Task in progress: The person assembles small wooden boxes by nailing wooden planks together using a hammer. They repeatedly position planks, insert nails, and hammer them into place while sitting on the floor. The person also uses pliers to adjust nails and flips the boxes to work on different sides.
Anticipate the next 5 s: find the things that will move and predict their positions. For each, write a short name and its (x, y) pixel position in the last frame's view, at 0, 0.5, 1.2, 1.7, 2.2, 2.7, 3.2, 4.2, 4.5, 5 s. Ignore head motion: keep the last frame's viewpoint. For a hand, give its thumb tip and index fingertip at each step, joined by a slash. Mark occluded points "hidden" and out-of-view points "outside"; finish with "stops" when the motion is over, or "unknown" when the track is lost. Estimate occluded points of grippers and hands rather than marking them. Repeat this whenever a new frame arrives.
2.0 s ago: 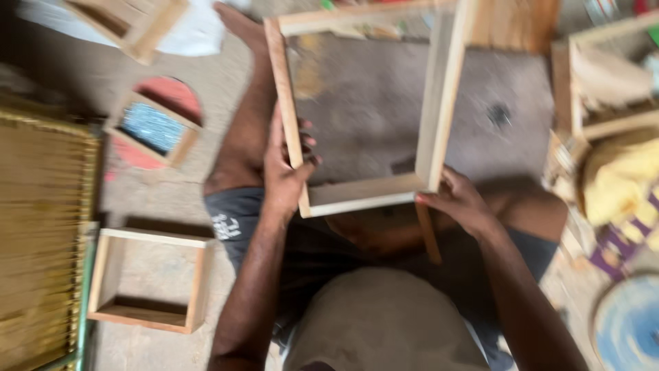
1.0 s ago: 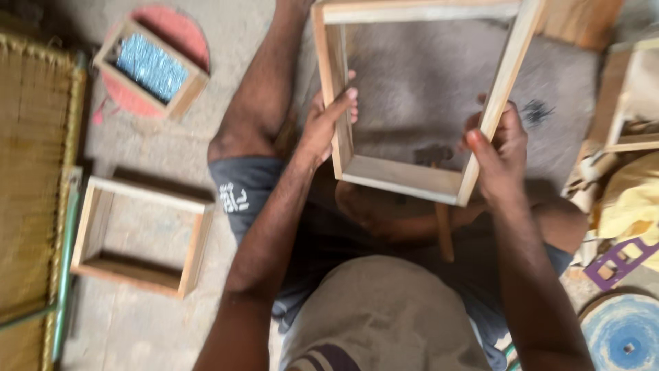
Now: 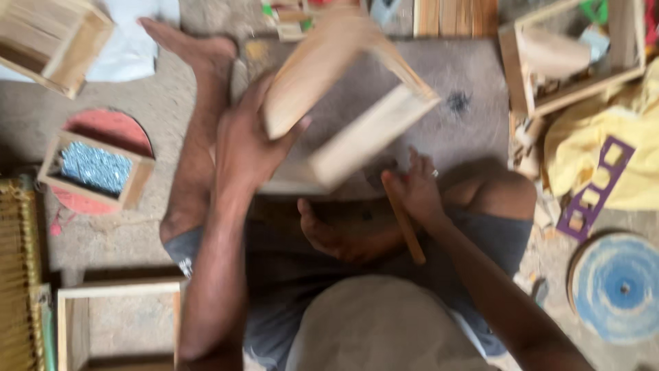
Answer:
rectangular wooden box frame: (345, 103) (309, 110) (340, 118) (331, 117) (321, 129) (329, 137) (329, 143) (326, 139) (328, 134) (337, 149)
wooden-handled hammer: (402, 211) (559, 194) (457, 155) (291, 123) (499, 138) (411, 167) (433, 127) (391, 231) stops
left hand: (305, 125)/(280, 79) (324, 112)/(316, 83) (355, 112)/(349, 89) (351, 112)/(341, 91) (357, 172)/(358, 160) (362, 188)/(350, 178) (364, 186)/(352, 174) (277, 189)/(273, 182) (276, 180)/(267, 171) (288, 168)/(277, 160)
right hand: (392, 177)/(404, 158) (498, 201)/(509, 178) (398, 170)/(390, 161) (308, 150)/(310, 137) (462, 190)/(465, 175) (419, 194)/(426, 190) (422, 158)/(427, 156) (389, 168)/(391, 165) (391, 165)/(401, 158) (440, 112)/(444, 104)

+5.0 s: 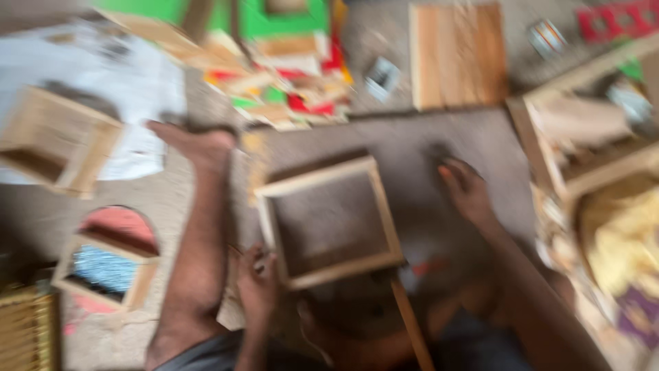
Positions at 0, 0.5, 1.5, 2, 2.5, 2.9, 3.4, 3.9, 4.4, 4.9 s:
set of side-by-side wooden planks: (458, 56) (458, 56) (450, 23) (390, 141) (326, 198) (317, 211) (324, 202) (310, 210) stops
left hand: (274, 257)/(263, 247) (446, 109)/(432, 91) (425, 47)/(413, 40) (307, 160)/(296, 154) (276, 178)/(270, 161) (282, 288)/(272, 246) (282, 279)/(269, 245) (270, 277)/(261, 245) stops
right hand: (445, 171)/(449, 160) (463, 58)/(482, 33) (472, 60)/(472, 71) (394, 209)/(392, 211) (324, 271)/(322, 276) (383, 259)/(386, 219) (379, 245)/(382, 217) (372, 250)/(373, 220) stops

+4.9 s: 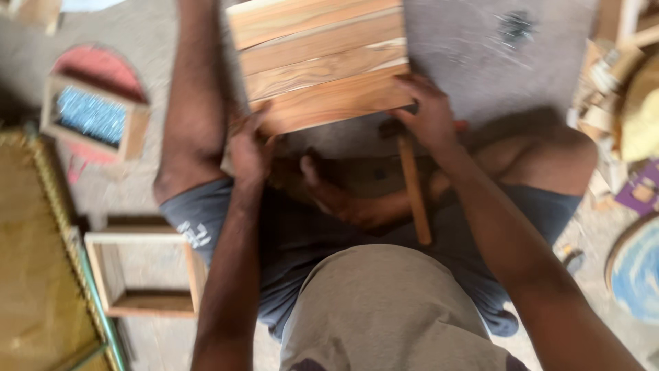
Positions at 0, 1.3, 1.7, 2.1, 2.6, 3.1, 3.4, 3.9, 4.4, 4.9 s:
set of side-by-side wooden planks: (319, 62) (327, 40) (323, 36) (316, 47) (321, 46) (320, 55) (325, 56) (321, 57) (330, 59) (327, 60)
left hand: (280, 136)/(270, 100) outside (459, 5)/outside (493, 38)/(495, 39) (349, 80)/(349, 74) (361, 82)/(360, 77) (363, 78)/(360, 74) (348, 71)/(348, 67) (261, 107)/(258, 107) (261, 104)/(257, 104)
right hand: (391, 111)/(398, 77) (397, 110)/(404, 73) (403, 106)/(410, 75) (400, 109)/(406, 95) (396, 102)/(399, 67) outside/(400, 4) (399, 0)/(397, 11) (404, 66)/(412, 82) stops

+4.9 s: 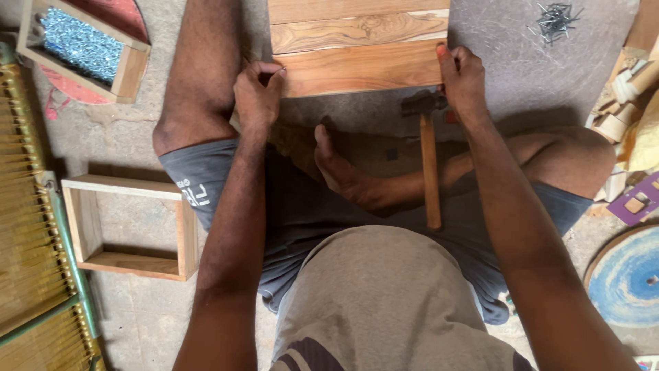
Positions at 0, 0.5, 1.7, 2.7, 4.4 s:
wooden-handled hammer: (428, 160) (428, 160) (521, 135) (455, 192) (455, 192)
set of side-by-side wooden planks: (358, 31) (355, 38) (349, 66) (356, 22) (339, 24)
left hand: (282, 69)/(277, 68) (400, 72)/(403, 66) (394, 93)/(399, 58) outside outside
right hand: (441, 48)/(444, 68) (442, 45)/(446, 66) (463, 169)/(474, 152) (474, 26)/(478, 27) outside

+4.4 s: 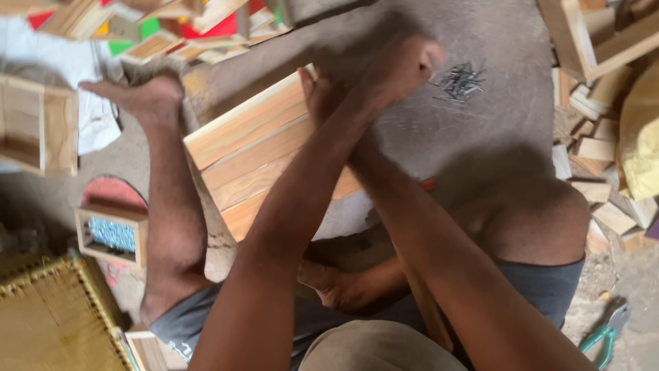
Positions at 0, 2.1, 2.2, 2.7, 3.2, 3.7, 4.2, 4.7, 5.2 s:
wooden-handled hammer: (422, 294) (343, 129) (312, 133) (409, 209) (399, 197) (389, 179) (381, 174) (405, 207) (410, 220)
set of side-by-side wooden planks: (273, 153) hidden hidden (255, 156) (255, 156) (257, 157) (258, 164) (253, 155) (253, 155)
right hand: (293, 79)/(308, 88) (334, 143)/(336, 126) (328, 142)/(332, 124) (398, 232)/(403, 238) (393, 217)/(402, 225) (385, 214)/(393, 201) (360, 201)/(370, 177) (398, 224)/(396, 218) (390, 222)/(401, 230)

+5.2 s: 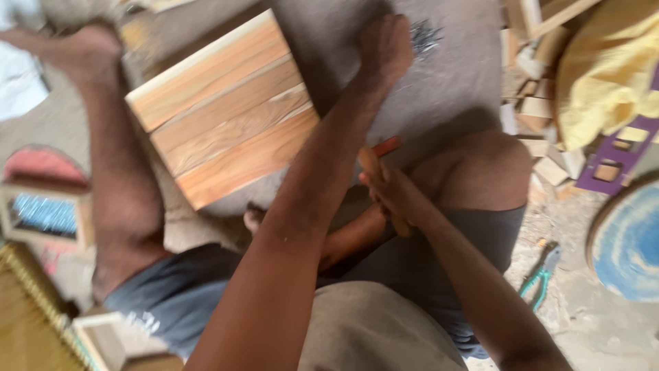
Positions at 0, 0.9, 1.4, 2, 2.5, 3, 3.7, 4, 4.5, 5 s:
wooden-handled hammer: (377, 175) (367, 154) (355, 125) (339, 106) (391, 125) (371, 173) (372, 173) (369, 173) (354, 139) (354, 144)
set of side-by-side wooden planks: (223, 108) (227, 123) (221, 126) (225, 126) (217, 112) (217, 112) (217, 112) (220, 111) (208, 118) (218, 117)
left hand: (396, 39)/(396, 39) (276, 92)/(277, 83) (291, 93)/(287, 91) (273, 97)/(268, 84) (309, 112)/(306, 97) (399, 55)/(377, 27) (374, 74)/(380, 61) (272, 99)/(272, 94) (292, 102)/(291, 98) (267, 98)/(266, 86)
right hand: (359, 177)/(369, 186) (361, 172)/(364, 170) (352, 161)/(361, 143) (354, 145)/(360, 132) (378, 158)/(381, 166) (363, 180)/(365, 180) (359, 179)/(369, 186) (358, 179)/(363, 182) (351, 180)/(360, 166) (358, 171)/(366, 154)

